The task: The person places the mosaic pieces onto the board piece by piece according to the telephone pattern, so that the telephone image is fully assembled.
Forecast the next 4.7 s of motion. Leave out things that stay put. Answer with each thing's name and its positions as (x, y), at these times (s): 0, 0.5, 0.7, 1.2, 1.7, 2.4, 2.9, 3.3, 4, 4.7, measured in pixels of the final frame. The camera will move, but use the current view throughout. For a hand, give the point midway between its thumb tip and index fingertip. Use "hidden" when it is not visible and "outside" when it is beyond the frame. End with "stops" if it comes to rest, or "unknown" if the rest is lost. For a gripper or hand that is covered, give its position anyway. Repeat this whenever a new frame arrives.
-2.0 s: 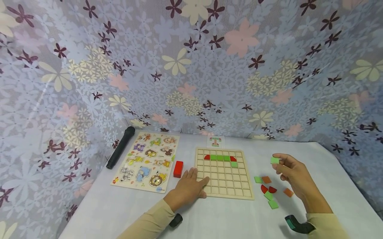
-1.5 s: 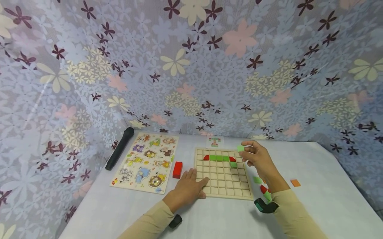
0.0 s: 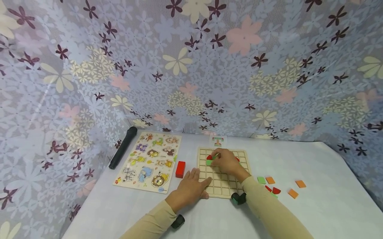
orange square tile: (300, 184) (300, 184) (300, 184) (300, 184) (300, 184) (306, 179) (289, 159) (256, 151) (224, 161) (223, 164)
right hand: (217, 158) (273, 149) (294, 159) (307, 179) (303, 182) (305, 175) (289, 156) (258, 150) (228, 159) (232, 158)

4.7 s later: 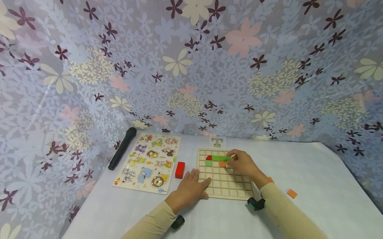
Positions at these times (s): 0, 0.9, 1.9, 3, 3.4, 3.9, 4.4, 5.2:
orange square tile: (292, 193) (292, 193) (292, 193) (285, 154) (267, 149) (246, 150) (232, 154) (223, 169)
right hand: (231, 159) (290, 177) (290, 192) (286, 153) (269, 148) (250, 149) (236, 153) (227, 168)

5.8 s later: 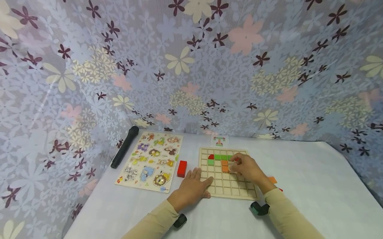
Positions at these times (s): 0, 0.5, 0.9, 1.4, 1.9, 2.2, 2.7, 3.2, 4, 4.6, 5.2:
orange square tile: (273, 180) (273, 180) (273, 180) (272, 180) (272, 179) (278, 175) (276, 171) (270, 161) (233, 166) (226, 175) (226, 176)
right hand: (234, 163) (262, 159) (273, 169) (272, 174) (274, 178) (274, 173) (277, 168) (272, 160) (239, 165) (231, 176) (257, 161)

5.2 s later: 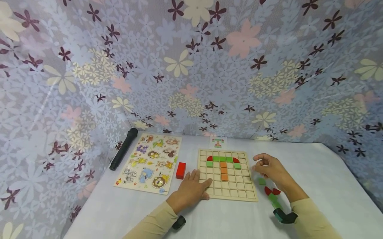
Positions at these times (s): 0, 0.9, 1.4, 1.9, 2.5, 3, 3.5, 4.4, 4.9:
red quarter-circle tile: (276, 192) (276, 192) (276, 192) (276, 192) (276, 192) (278, 190) (277, 173) (238, 160) (222, 165)
right hand: (255, 162) (265, 175) (263, 176) (262, 179) (274, 179) (277, 189) (275, 172) (241, 159) (226, 164)

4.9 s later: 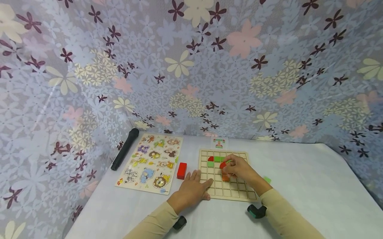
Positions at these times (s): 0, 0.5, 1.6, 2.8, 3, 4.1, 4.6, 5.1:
red quarter-circle tile: (223, 165) (219, 176) stops
red quarter-circle tile: (269, 191) (269, 191) (269, 191) (274, 180) (273, 176) (250, 165) (237, 171) (233, 178)
right hand: (226, 164) (223, 176) (263, 175) (270, 180) (272, 173) (251, 164) (238, 172) (235, 179)

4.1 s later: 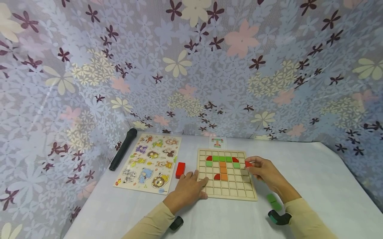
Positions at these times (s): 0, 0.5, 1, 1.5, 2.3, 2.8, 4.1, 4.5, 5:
green square tile: (265, 179) (265, 179) (265, 179) (265, 179) (264, 178) (265, 179) (236, 162) (223, 176) (217, 183)
red quarter-circle tile: (248, 165) (235, 170) (231, 177) (231, 178) (231, 178) (231, 178) (231, 178) hidden hidden
right hand: (249, 163) (236, 171) (233, 178) (259, 166) (267, 174) (267, 178) (239, 161) (227, 175) (222, 183)

